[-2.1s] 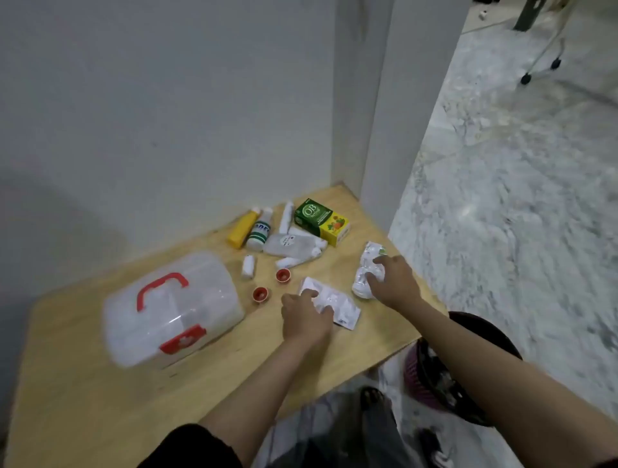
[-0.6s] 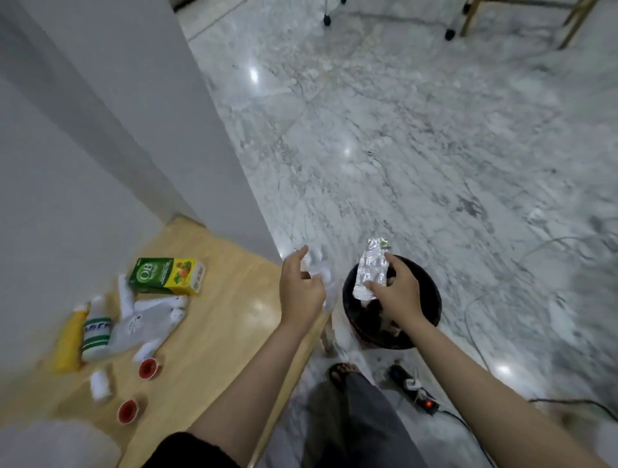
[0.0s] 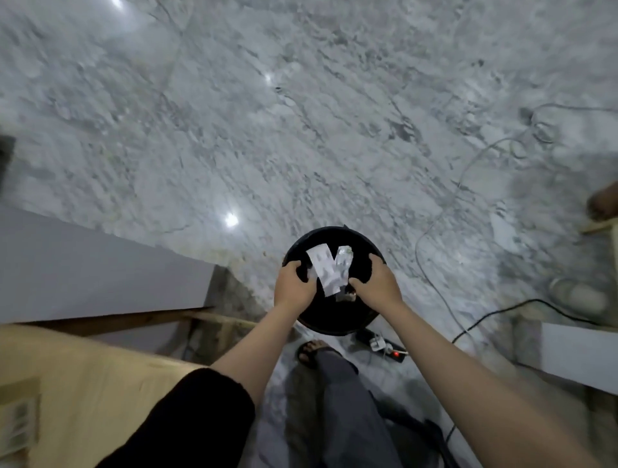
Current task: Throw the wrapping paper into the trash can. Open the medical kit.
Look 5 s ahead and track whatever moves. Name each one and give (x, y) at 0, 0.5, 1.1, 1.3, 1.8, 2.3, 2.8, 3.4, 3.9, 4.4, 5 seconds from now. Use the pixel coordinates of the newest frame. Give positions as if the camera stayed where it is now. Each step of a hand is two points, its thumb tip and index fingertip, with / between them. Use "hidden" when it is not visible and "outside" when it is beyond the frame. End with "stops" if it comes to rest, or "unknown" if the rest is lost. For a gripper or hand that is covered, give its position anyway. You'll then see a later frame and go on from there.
white paper wrapper: (324, 268) (300, 307) hidden hidden hidden hidden hidden hidden hidden hidden hidden
left hand: (315, 274)/(300, 259) (265, 272)/(248, 251) outside outside outside outside outside outside outside outside outside
right hand: (348, 277)/(370, 253) (293, 270)/(309, 241) outside outside outside outside outside outside outside outside outside

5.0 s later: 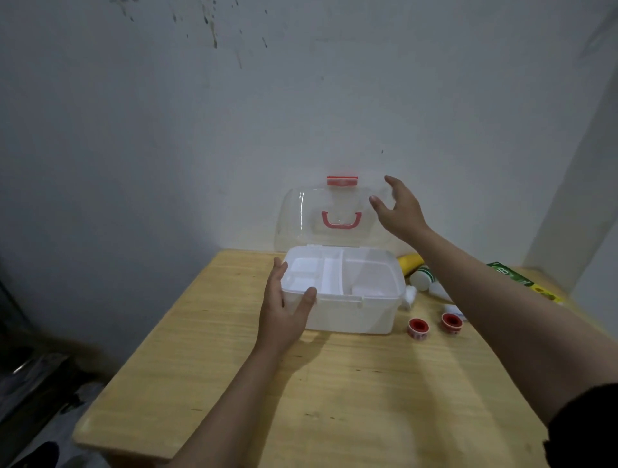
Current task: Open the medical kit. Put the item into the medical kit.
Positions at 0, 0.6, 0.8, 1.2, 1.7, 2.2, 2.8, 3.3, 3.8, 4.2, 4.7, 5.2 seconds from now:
plastic medical kit with red handle: (341, 280) (345, 292) (347, 292) (350, 292) (346, 294) (339, 294) (334, 292) (338, 290) (344, 289) (347, 281) (345, 283) (343, 289)
green and yellow medicine box: (523, 282) (523, 282) (514, 290) (521, 293) (501, 243) (384, 271) (353, 279) (350, 283) stops
white bottle with green label: (423, 278) (423, 278) (423, 278) (423, 278) (423, 278) (423, 278) (423, 278) (423, 278) (423, 278) (423, 275) (427, 269) (429, 236)
right hand: (371, 198)/(386, 179) (513, 296)/(516, 284) (532, 307)/(535, 296) (540, 306)/(543, 300) (522, 254)/(526, 241) (402, 256)/(396, 245) (357, 280)/(355, 272) (353, 287)/(355, 280) (440, 266)/(442, 262) (426, 257)/(442, 257) (424, 260)/(436, 243) (420, 242)/(439, 200)

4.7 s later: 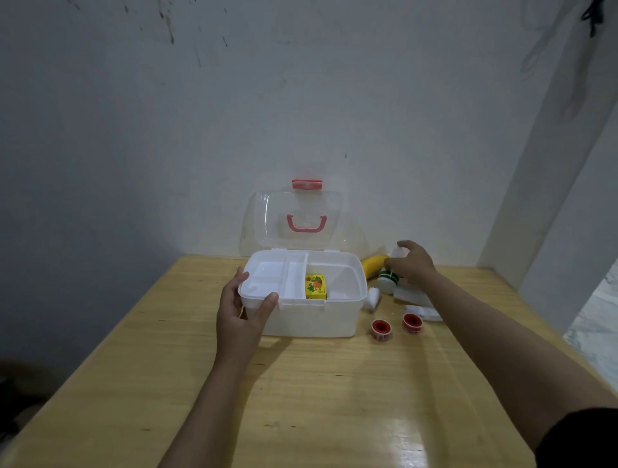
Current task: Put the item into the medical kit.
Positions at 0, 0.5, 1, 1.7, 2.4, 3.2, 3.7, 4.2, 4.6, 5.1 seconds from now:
white bottle with green label: (391, 271) (389, 239) (323, 277) (315, 284) stops
yellow bottle: (373, 264) (373, 264) (373, 264) (373, 264) (371, 272) (363, 254) (342, 287) stops
right hand: (387, 262)/(399, 245) (381, 244)/(398, 203) (321, 295)/(325, 252) (356, 249)/(354, 243) (367, 257)/(376, 268) (359, 254)/(379, 218) (338, 289)/(344, 279) (384, 282)/(381, 271) (457, 324)/(451, 312) (449, 325)/(449, 316)

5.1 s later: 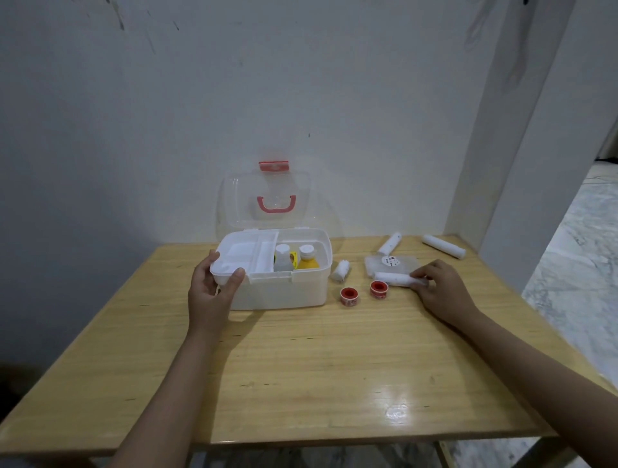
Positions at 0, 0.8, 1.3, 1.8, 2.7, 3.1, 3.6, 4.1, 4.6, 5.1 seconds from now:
long white gauze roll: (399, 280) (260, 235) (263, 253) stops
long white gauze roll: (443, 246) (443, 246) (443, 246) (443, 246) (408, 236) (383, 234) (381, 231) (379, 228) (329, 211) (322, 226)
long white gauze roll: (390, 244) (390, 244) (390, 244) (390, 244) (390, 244) (368, 240) (372, 236) (373, 231) (334, 222) (327, 236)
right hand: (413, 287)/(413, 279) (280, 222)/(270, 215) (275, 240)/(261, 233) (382, 225)/(376, 220) (411, 239)/(412, 235) (370, 240)/(385, 256) (358, 245)/(372, 243) (377, 240)/(379, 231) (349, 222)/(337, 215) (319, 241)/(307, 248)

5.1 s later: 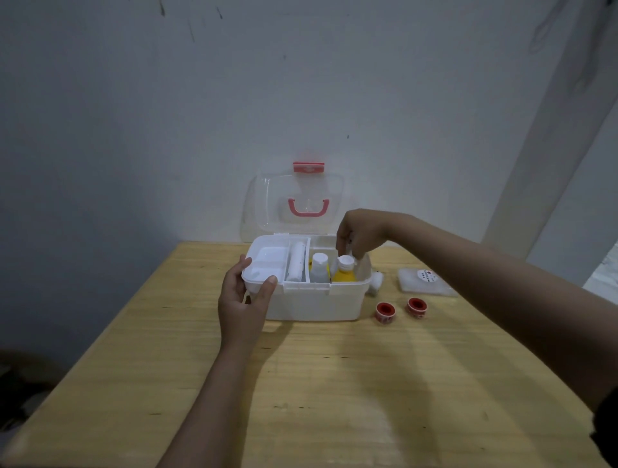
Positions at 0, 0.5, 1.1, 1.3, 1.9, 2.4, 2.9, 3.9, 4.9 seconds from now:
long white gauze roll: (362, 235) (352, 247) stops
long white gauze roll: (367, 247) (358, 261) stops
flat translucent plastic case: (425, 282) (425, 282) (432, 282) (429, 281) (420, 250) (348, 245) (325, 248) (330, 251) hidden
pair of red tape rolls: (401, 310) (401, 310) (401, 310) (401, 310) (401, 310) (401, 310) (401, 310) (401, 310) (388, 314)
right hand: (356, 251)/(341, 257) (359, 248)/(348, 233) (447, 296)/(436, 275) (447, 299)/(446, 287) (443, 266)/(442, 252) (362, 232)/(358, 227) (339, 249)/(336, 239) (359, 238)/(358, 230) (377, 323)/(375, 296)

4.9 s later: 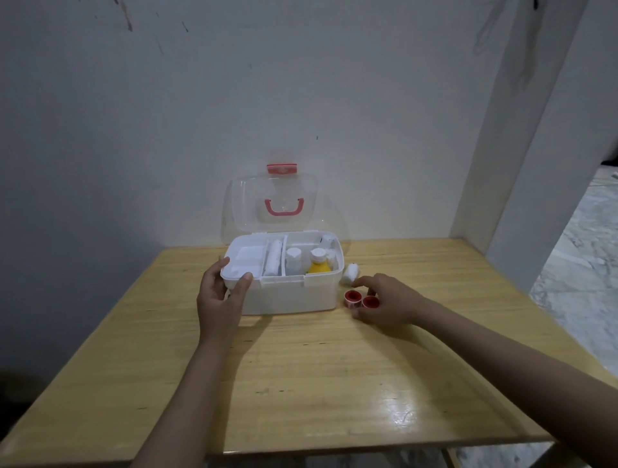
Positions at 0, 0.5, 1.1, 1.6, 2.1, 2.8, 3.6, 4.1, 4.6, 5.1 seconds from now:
pair of red tape rolls: (362, 301) (368, 289) (277, 230) (247, 243) (247, 250) stops
short white gauze roll: (350, 274) (350, 274) hidden hidden hidden (350, 271) (271, 234) (239, 269) stops
right hand: (352, 310)/(350, 285) (355, 298)/(362, 288) (267, 243)/(269, 225) (246, 253)/(239, 239) (256, 246)/(251, 227) (346, 276)/(349, 265) (273, 233)/(282, 221) (246, 253)/(259, 249) (308, 196)/(336, 174) (302, 194)/(334, 153)

